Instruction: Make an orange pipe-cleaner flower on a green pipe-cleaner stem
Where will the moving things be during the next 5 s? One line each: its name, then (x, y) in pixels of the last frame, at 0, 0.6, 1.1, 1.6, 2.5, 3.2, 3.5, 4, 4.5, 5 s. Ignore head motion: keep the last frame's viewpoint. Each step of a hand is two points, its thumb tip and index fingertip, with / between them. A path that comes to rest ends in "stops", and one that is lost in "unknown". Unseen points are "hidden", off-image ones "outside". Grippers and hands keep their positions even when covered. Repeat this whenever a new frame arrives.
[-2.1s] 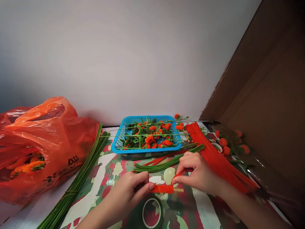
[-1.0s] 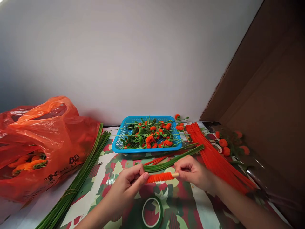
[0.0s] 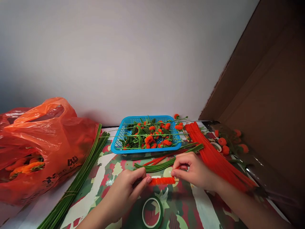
orange pipe cleaner: (163, 181) (162, 167) (160, 171) (160, 187) (154, 173) (158, 196) (154, 174) (160, 200) (155, 174) (158, 190)
wooden stick: (157, 181) (154, 171) (157, 173) (167, 185) (155, 172) (158, 196) (155, 174) (164, 201) (155, 174) (162, 190)
left hand: (150, 176)/(139, 190) (147, 167)/(139, 183) (149, 170)/(141, 185) (155, 180)/(146, 197) (147, 170)/(140, 184) (152, 189)/(144, 199) (147, 172)/(138, 186) (152, 189)/(141, 204) (146, 171)/(138, 187) (151, 181)/(140, 196)
right hand: (170, 171)/(175, 177) (176, 168)/(186, 178) (172, 167)/(169, 167) (164, 193)/(160, 190) (165, 176)/(163, 184) (163, 187)/(169, 190) (169, 185)/(166, 191) (167, 177)/(170, 173) (175, 180)/(176, 190) (175, 185)/(173, 173)

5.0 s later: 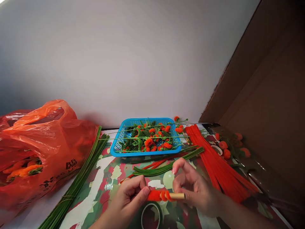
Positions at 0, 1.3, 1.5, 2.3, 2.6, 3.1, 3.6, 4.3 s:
orange pipe cleaner: (157, 195) (162, 202) (164, 205) (159, 197) (156, 192) (154, 190) (154, 188) (155, 188)
wooden stick: (161, 195) (160, 201) (162, 204) (158, 197) (156, 192) (154, 190) (154, 188) (155, 188)
left hand: (150, 186)/(139, 202) (152, 193)/(144, 204) (153, 195)/(145, 205) (151, 188)/(143, 199) (148, 184)/(140, 197) (148, 190)/(142, 198) (138, 185)/(143, 185) (139, 188)/(134, 196)
right hand: (175, 191)/(173, 178) (179, 209)/(170, 197) (183, 221)/(168, 201) (170, 200)/(172, 202) (171, 192)/(170, 197) (167, 192)/(169, 196) (170, 191)/(175, 197) (170, 188)/(179, 197)

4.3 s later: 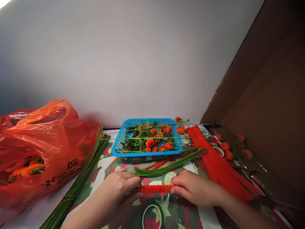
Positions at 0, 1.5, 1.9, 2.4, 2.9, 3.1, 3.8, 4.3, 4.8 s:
orange pipe cleaner: (157, 189) (155, 181) (155, 182) (156, 184) (158, 190) (159, 192) (159, 193) stops
wooden stick: (157, 189) (154, 180) (154, 182) (149, 181) (146, 187) (147, 189) (149, 190) (152, 190) (154, 191)
left hand: (141, 189)/(135, 196) (139, 168)/(139, 170) (145, 172)/(146, 172) (151, 177)/(148, 181) (155, 183)/(150, 189) (156, 187)/(152, 193) (153, 186)/(153, 191) (151, 186)/(154, 189) (149, 185)/(155, 187)
right hand: (171, 189)/(181, 199) (172, 186)/(173, 202) (166, 186)/(167, 199) (162, 184)/(164, 197) (163, 193)/(166, 204) (163, 197)/(166, 207) (163, 204)/(166, 206) (163, 203)/(167, 206) (164, 211)/(166, 209)

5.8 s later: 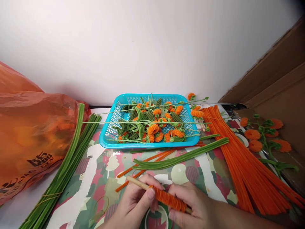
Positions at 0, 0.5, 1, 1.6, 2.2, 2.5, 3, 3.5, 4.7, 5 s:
orange pipe cleaner: (168, 199) (165, 193) (160, 191) (155, 212) outside outside outside outside outside outside
wooden stick: (158, 194) (155, 185) (155, 187) (149, 209) outside outside (147, 225) outside (140, 227) outside
left hand: (153, 190)/(161, 193) (157, 183)/(161, 196) (154, 192)/(153, 176) (139, 224)/(144, 183) outside/(160, 210) outside/(161, 219) outside/(148, 205) outside/(144, 190) outside/(131, 194) outside/(138, 211)
right hand: (172, 219)/(174, 213) (178, 198)/(171, 205) (168, 198)/(166, 197) (165, 217)/(162, 221) outside outside (171, 210)/outside (163, 227)/outside (168, 224)/outside (165, 228)/outside

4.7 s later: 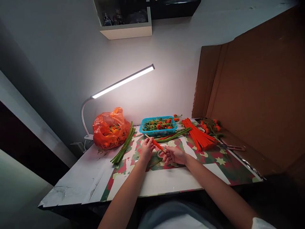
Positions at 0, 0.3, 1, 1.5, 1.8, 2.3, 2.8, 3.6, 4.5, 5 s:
left hand: (153, 137)/(152, 139) (157, 139)/(155, 141) (151, 138)/(151, 138) (153, 137)/(152, 140) (159, 140)/(158, 143) (153, 138)/(153, 141) (156, 139)/(155, 142) (157, 138)/(156, 144) (161, 143)/(162, 139) (163, 144)/(162, 146)
right hand: (165, 146)/(162, 156) (164, 148)/(162, 153) (166, 142)/(165, 148) (165, 146)/(166, 150) (165, 149)/(165, 153) (165, 150)/(164, 154) (163, 152)/(167, 155) (161, 155)/(161, 159) (163, 147)/(163, 151) (159, 151)/(161, 156)

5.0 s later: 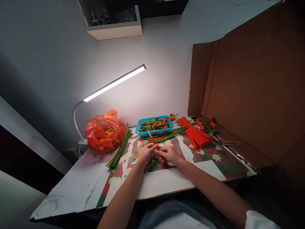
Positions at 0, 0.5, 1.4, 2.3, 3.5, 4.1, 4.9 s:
orange pipe cleaner: (154, 141) (154, 142) (153, 141) (154, 143) (157, 149) stops
wooden stick: (154, 141) (154, 141) (153, 141) (154, 143) (156, 148) stops
left hand: (159, 144)/(158, 147) (155, 143)/(157, 138) (156, 143)/(158, 143) (157, 143)/(157, 143) (157, 146)/(157, 147) (155, 143)/(157, 138) (156, 145)/(157, 145)

